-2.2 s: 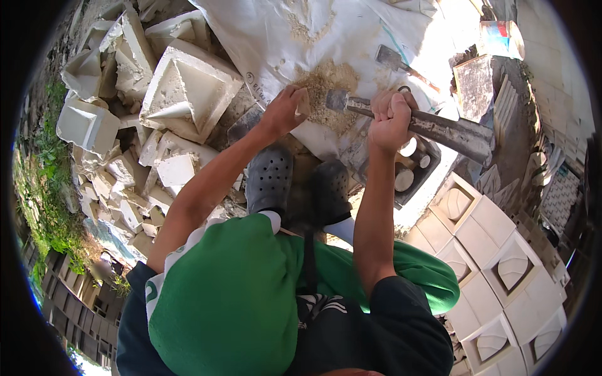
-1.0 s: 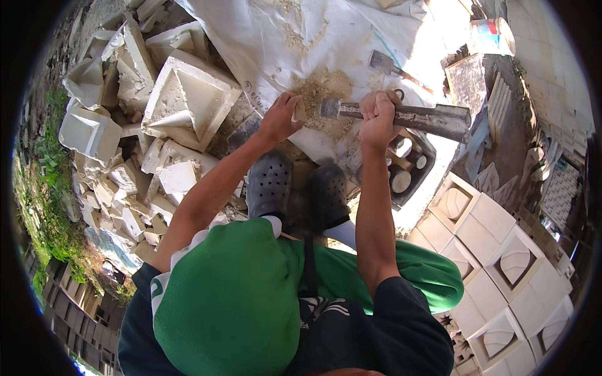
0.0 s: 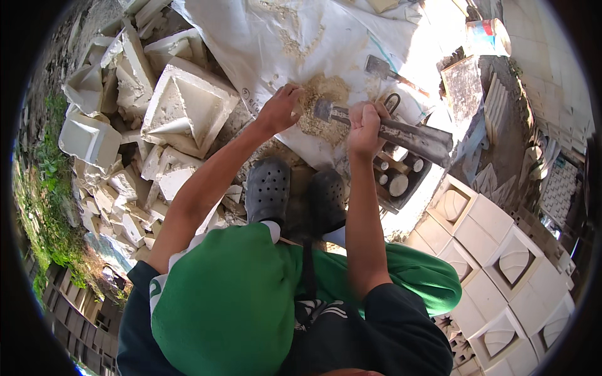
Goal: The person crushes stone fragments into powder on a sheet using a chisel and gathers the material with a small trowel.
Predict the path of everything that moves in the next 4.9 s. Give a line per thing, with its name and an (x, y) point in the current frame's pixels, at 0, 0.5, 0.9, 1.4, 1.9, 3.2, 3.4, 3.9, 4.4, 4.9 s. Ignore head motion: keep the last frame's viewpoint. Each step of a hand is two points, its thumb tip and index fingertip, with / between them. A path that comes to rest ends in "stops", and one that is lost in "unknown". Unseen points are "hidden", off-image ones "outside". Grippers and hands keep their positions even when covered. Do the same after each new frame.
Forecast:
long heavy metal chisel: (386, 129) (395, 137) (382, 116) (377, 115) (375, 125) (416, 123) (388, 99) (397, 128) (382, 110) (428, 153)
pale stone fragment: (300, 102) (302, 105) (292, 111) (299, 113) (298, 111) (304, 101) (304, 98) (301, 103) (296, 98) (304, 107)
left hand: (297, 113)/(301, 89) (296, 118)/(302, 95) (292, 125)/(296, 101) (299, 129)/(299, 105) (299, 124)/(298, 101) (299, 112)/(308, 92) (300, 111)/(306, 90) (300, 113)/(305, 90) (300, 105)/(293, 87) (298, 115)/(303, 98)
right hand: (374, 105)/(375, 123) (376, 107)/(376, 125) (364, 101)/(368, 118) (358, 103)/(360, 120) (362, 106)/(365, 124) (398, 102)/(401, 119) (378, 86)/(381, 103) (373, 100)/(377, 119) (364, 89)/(361, 103) (419, 125)/(416, 146)

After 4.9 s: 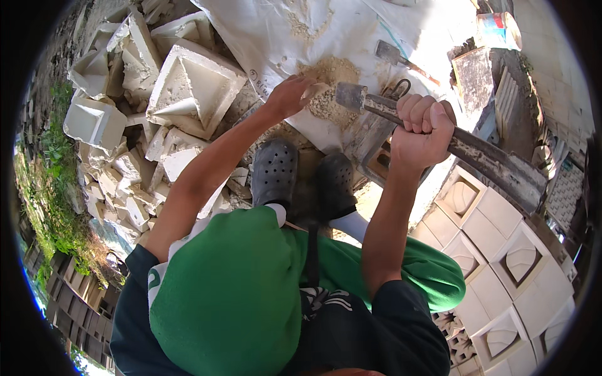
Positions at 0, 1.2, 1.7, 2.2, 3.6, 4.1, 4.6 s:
long heavy metal chisel: (442, 134) (416, 108) (385, 101) (385, 102) (414, 109) (439, 131) (387, 100)
right hand: (433, 105)/(429, 127) (385, 76)/(386, 97) (370, 80)/(374, 98) (361, 79)/(362, 97) (400, 87)/(401, 105) (420, 97)/(418, 116) (362, 78)/(370, 95)

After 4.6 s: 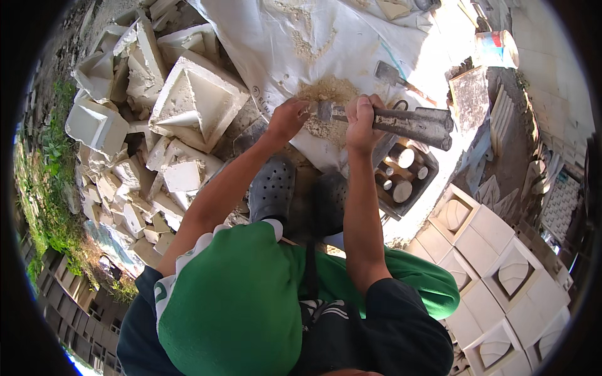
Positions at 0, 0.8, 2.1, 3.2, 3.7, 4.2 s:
long heavy metal chisel: (384, 119) (429, 113) (426, 143) (385, 141) (384, 144) (387, 149)
small metal trowel: (248, 139) (248, 139) (248, 139) (236, 134) (266, 110) (277, 107)
left hand: (306, 113)/(309, 101) (312, 111)/(312, 102) (289, 133)/(281, 109) (227, 178)/(218, 163) (261, 149)/(250, 131) (269, 143)/(258, 128)
right hand: (360, 97)/(367, 114) (395, 81)/(398, 105) (419, 119)/(416, 138) (382, 119)/(378, 135) (399, 131)/(391, 144) (408, 142)/(398, 153)

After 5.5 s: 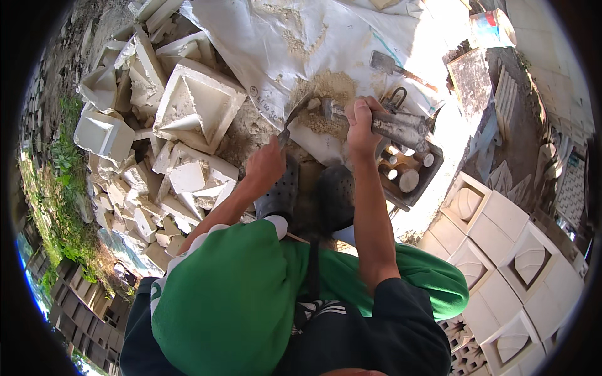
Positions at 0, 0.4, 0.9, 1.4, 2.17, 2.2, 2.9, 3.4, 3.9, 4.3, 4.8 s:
long heavy metal chisel: (378, 120) (382, 130) (386, 119) (415, 122) (382, 103) (391, 105) (406, 119) (384, 118) (390, 123) (424, 147) (398, 141)
right hand: (360, 107)/(364, 125) (373, 110)/(372, 127) (379, 96)/(380, 117) (394, 92)/(395, 116) (362, 83)/(369, 102) (373, 84)/(379, 105) (383, 88)/(385, 109) (373, 97)/(371, 113) (388, 103)/(387, 121) (415, 121)/(413, 141) (385, 118)/(380, 131)

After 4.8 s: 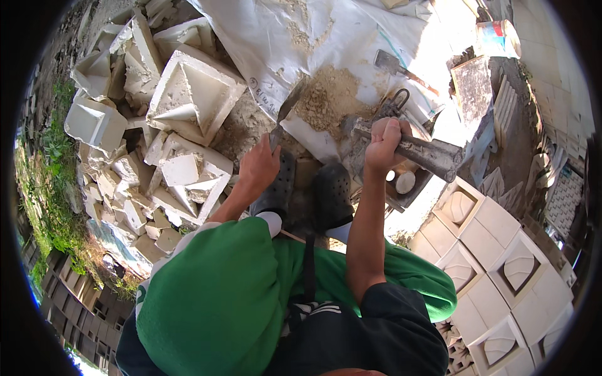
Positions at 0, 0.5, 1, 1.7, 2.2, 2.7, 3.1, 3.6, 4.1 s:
long heavy metal chisel: (403, 143) (405, 155) (412, 149) (384, 123) (409, 119) (419, 137) (406, 140) (384, 104) (391, 96)
right hand: (391, 120)/(385, 132) (400, 133)/(395, 146) (418, 126)/(409, 143) (371, 96)/(370, 113) (403, 105)/(400, 122) (418, 113)/(414, 130) (404, 114)/(399, 129) (371, 85)/(373, 103) (376, 85)/(378, 102)

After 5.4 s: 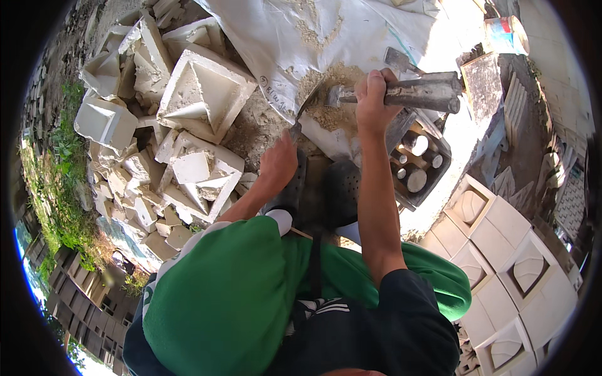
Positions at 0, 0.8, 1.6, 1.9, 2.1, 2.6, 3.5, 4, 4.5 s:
long heavy metal chisel: (393, 93) (392, 86) (384, 85) (411, 106) (411, 88) (426, 112) (430, 128) (408, 122) (393, 112)
right hand: (375, 78)/(373, 97) (375, 71)/(374, 86) (366, 72)/(367, 87) (393, 78)/(394, 97) (397, 70)/(403, 89) (409, 86)/(412, 106) (398, 93)/(395, 113) (385, 93)/(381, 108) (377, 91)/(382, 110)

